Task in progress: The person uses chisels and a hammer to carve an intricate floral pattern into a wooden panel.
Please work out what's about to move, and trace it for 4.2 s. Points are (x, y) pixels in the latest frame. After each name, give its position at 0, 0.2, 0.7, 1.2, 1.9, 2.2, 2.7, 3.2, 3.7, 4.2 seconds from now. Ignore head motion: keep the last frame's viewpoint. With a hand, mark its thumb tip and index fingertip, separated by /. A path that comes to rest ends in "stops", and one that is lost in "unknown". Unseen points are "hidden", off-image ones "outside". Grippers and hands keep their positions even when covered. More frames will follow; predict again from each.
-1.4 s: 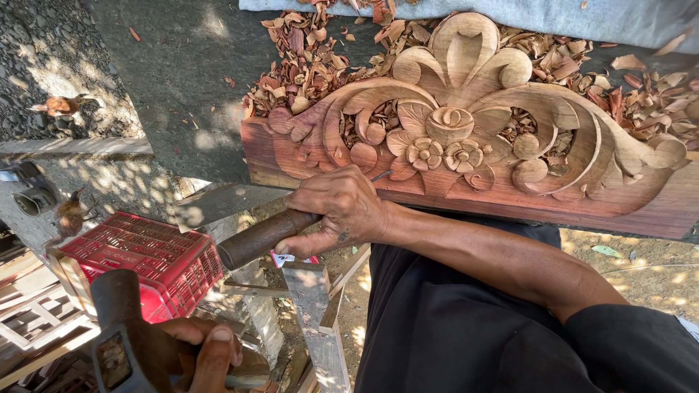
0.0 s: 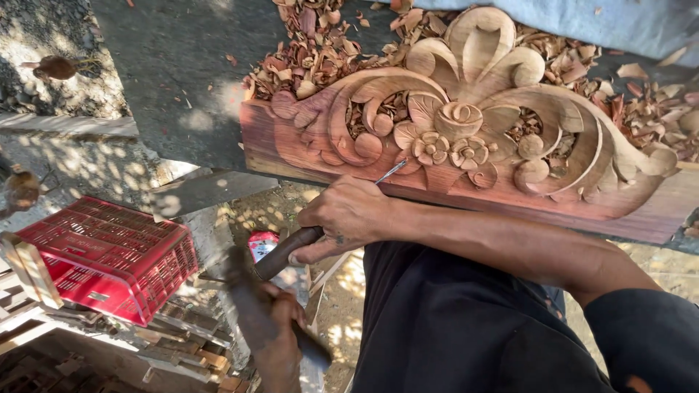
wooden-handled chisel: (311, 234) (315, 234) (394, 294) (386, 275) (382, 271) (365, 281) (350, 276) (326, 260) (321, 252) (338, 288)
metal claw hammer: (262, 309) (260, 309) (274, 331) (303, 337) (346, 362) (316, 351) (324, 374) (311, 330) (302, 313) (277, 330)
left hand: (290, 295)/(279, 293) (295, 295)/(285, 293) (297, 323)/(293, 323) (335, 338)/(323, 333) (346, 376)/(344, 375) (354, 345)/(353, 356) (347, 329)/(344, 342) (331, 315)/(326, 318) (316, 302)/(312, 303) (299, 314)/(289, 314)
right hand: (304, 261)/(326, 232) (308, 263)/(332, 233) (404, 348)/(408, 290) (400, 318)/(401, 266) (395, 313)/(403, 263) (375, 322)/(385, 269) (352, 314)/(369, 270) (322, 297)/(350, 258) (309, 285)/(339, 250) (326, 324)/(350, 280)

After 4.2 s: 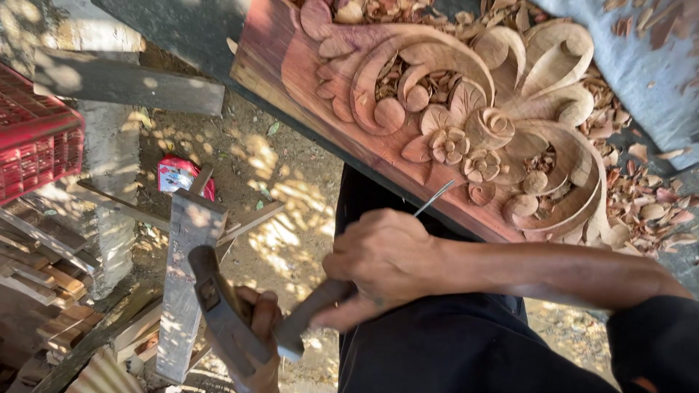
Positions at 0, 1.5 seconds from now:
wooden-handled chisel: (344, 282) (366, 269)
right hand: (326, 325)/(358, 275) (369, 316)/(387, 265)

